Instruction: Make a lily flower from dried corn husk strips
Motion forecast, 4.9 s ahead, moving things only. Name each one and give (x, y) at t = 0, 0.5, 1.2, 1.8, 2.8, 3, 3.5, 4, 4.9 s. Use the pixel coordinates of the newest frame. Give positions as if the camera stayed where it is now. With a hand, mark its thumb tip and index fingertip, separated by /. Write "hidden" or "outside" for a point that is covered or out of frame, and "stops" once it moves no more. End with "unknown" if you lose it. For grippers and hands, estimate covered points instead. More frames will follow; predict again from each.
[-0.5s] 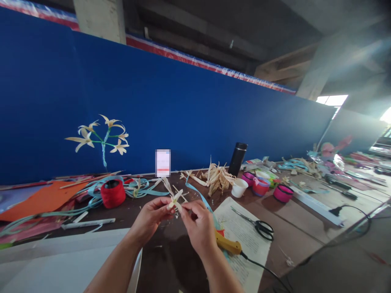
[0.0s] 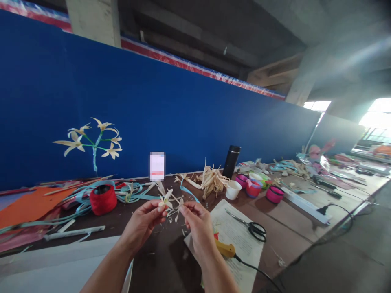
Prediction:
small corn husk lily flower: (167, 201) (174, 207) (175, 207) (174, 209) (170, 208) (170, 209) (170, 209) (159, 197) (157, 194)
yellow hot glue gun: (224, 248) (224, 248) (224, 248) (224, 248) (224, 248) (224, 248) (224, 248) (203, 238) (204, 231)
left hand: (164, 207)/(164, 205) (171, 211)/(171, 210) (172, 212)/(175, 204) (171, 214)/(172, 212) (167, 214)/(167, 214) (167, 214)/(167, 214) (167, 215)/(167, 213) (157, 208)/(157, 204) (156, 204)/(156, 199)
right hand: (183, 206)/(182, 207) (181, 206)/(183, 211) (182, 204)/(183, 211) (182, 206)/(183, 212) (183, 206)/(181, 213) (183, 206)/(180, 213) (186, 202)/(181, 206) (212, 236)/(207, 228) (210, 243)/(207, 226)

